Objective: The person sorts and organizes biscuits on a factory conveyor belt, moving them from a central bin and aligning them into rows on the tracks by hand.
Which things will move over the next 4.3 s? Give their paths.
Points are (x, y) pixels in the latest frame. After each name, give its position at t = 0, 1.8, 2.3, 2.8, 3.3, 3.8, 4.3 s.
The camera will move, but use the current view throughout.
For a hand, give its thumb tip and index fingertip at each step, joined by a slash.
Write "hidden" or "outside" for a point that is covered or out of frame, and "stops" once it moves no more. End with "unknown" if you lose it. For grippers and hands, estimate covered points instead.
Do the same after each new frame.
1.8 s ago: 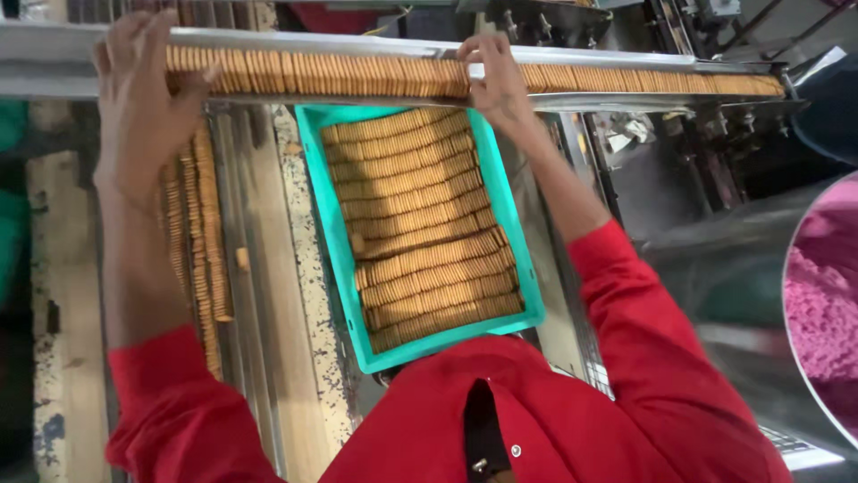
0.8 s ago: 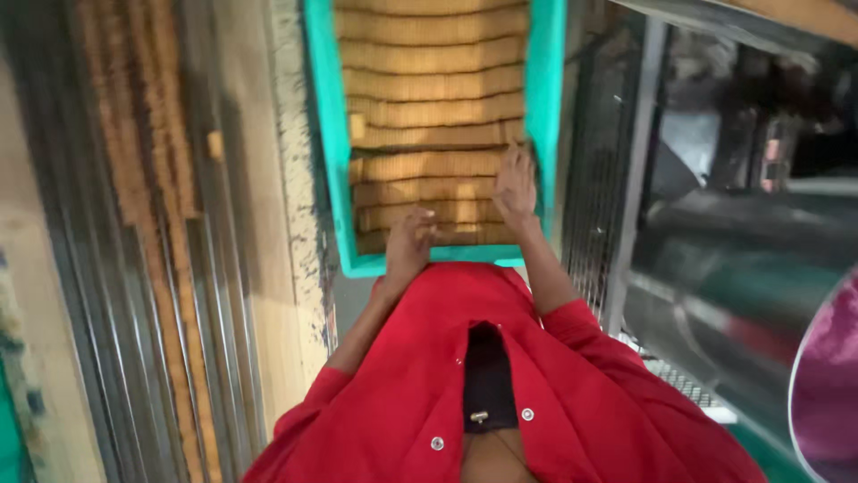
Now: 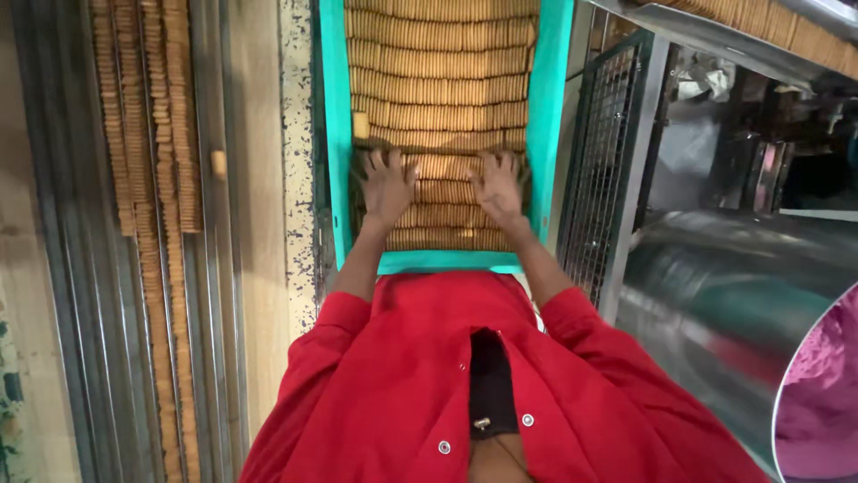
long row of biscuits: (442, 166) outside outside hidden hidden hidden hidden
right hand: (472, 175)/(486, 156) outside outside (594, 88)/(584, 58) (498, 200)/(500, 181) (465, 200)/(476, 181) (465, 196)/(476, 180)

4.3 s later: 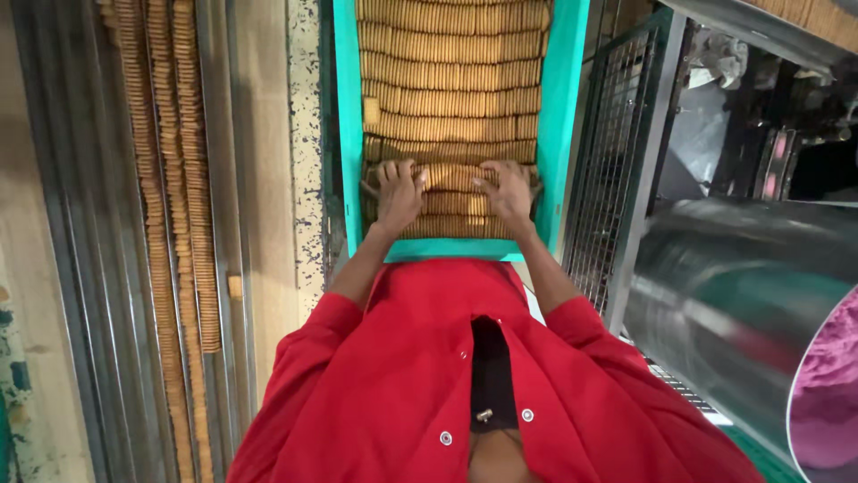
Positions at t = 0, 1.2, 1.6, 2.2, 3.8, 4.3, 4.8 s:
long row of biscuits: (452, 177) outside outside hidden hidden hidden hidden
long row of biscuits: hidden hidden hidden (201, 322) (51, 64) outside outside
right hand: (477, 182)/(488, 166) outside outside (251, 304)/(246, 309) (232, 79)/(209, 33) outside outside

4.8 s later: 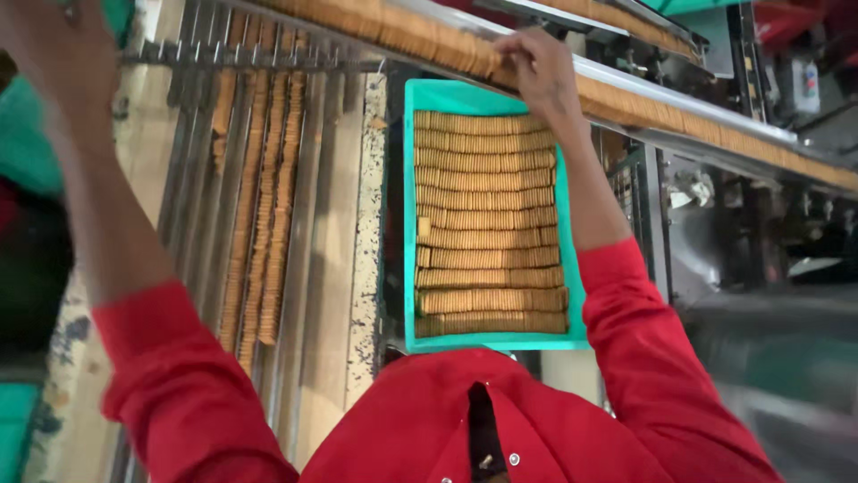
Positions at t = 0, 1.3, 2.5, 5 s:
long row of biscuits: hidden (238, 343) (246, 312) hidden
left hand: (84, 5)/outside (260, 471)/outside (281, 382)/(253, 383) (348, 192)/(351, 191)
right hand: (516, 57)/(500, 43) (290, 379)/(281, 388) (267, 251)/(265, 248) unknown

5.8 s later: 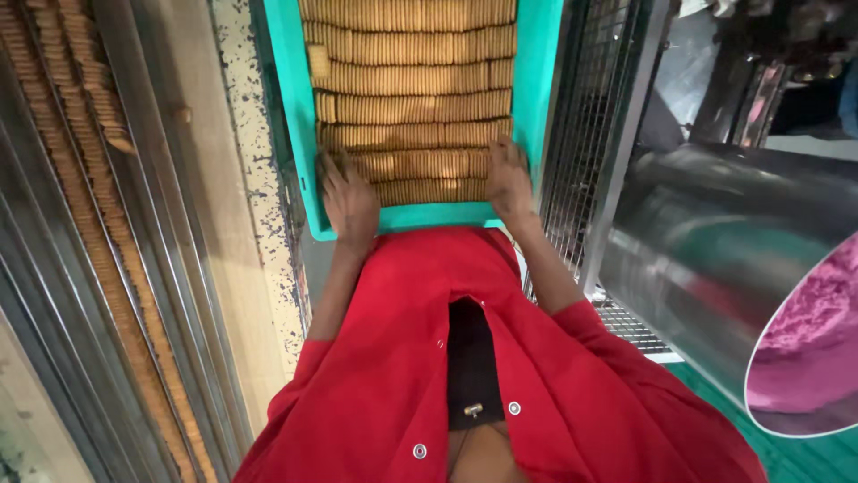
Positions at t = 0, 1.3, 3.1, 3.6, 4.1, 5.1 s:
small stack of biscuits: (318, 62) (318, 62) (318, 62) (318, 62) (318, 62) (359, 140)
left hand: (364, 182)/(339, 150) (396, 172)/(374, 156) unknown
right hand: (493, 166)/(493, 144) (447, 169)/(461, 151) unknown

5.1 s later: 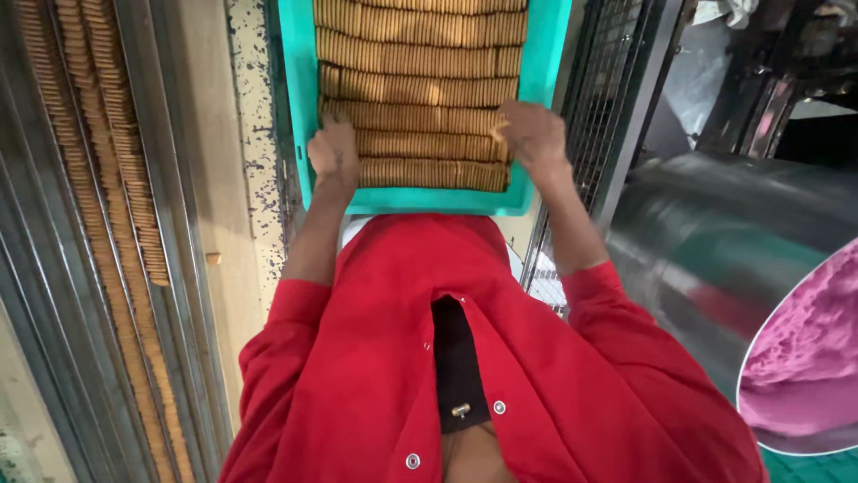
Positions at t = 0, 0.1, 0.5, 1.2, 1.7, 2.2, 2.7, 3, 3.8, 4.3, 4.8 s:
small stack of biscuits: (363, 113) (367, 123) (380, 151) (344, 149) (216, 176) (221, 201) (214, 216) (177, 342) (191, 379) hidden hidden
left hand: (339, 137)/(339, 127) (339, 136)/(339, 119) (366, 152)/(368, 132) (338, 151)/(346, 147) (203, 188)/(213, 161) (193, 203)/(199, 180) (199, 250)/(189, 227) (174, 354)/(163, 355) (197, 372)/(188, 395) (177, 397)/(183, 402) (186, 402)/(176, 405)
right hand: (503, 125)/(505, 108) (499, 133)/(502, 131) (502, 141)/(503, 137) (475, 133)/(474, 114) (212, 228)/(181, 211) (218, 238)/(142, 200) (200, 249)/(160, 213) (173, 333)/(111, 318) (153, 301)/(110, 289) (149, 305)/(109, 298) (164, 300)/(125, 295)

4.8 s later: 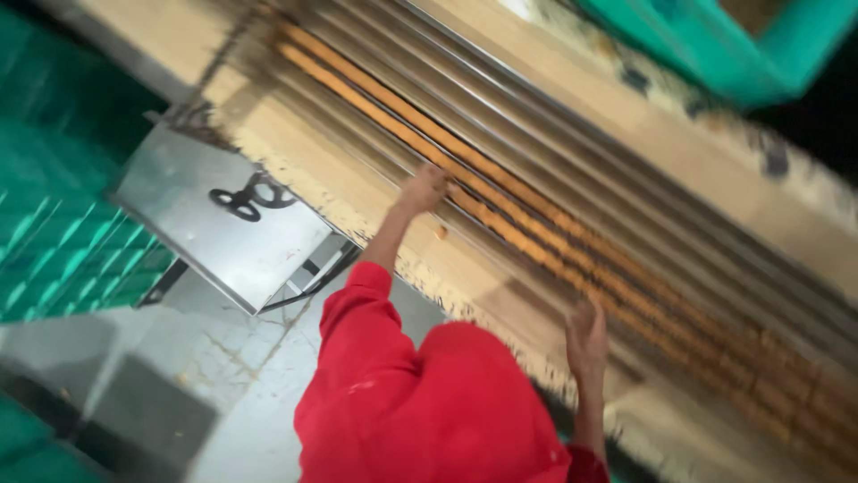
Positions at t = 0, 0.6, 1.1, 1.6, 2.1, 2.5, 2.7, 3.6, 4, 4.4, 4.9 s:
long row of biscuits: (516, 237) (508, 230) (570, 276) (554, 261) (552, 263) (638, 383) outside outside outside outside outside
left hand: (450, 191)/(451, 175) (446, 160)/(425, 156) (503, 248)/(502, 206) (495, 233)/(502, 210) (518, 246)/(525, 230) (627, 341)/(652, 340) outside outside outside outside outside
right hand: (569, 318)/(591, 295) (562, 306)/(579, 283) (633, 295)/(661, 290) (620, 308)/(636, 304) (585, 293)/(597, 284) (659, 454)/(684, 460) outside outside outside outside outside

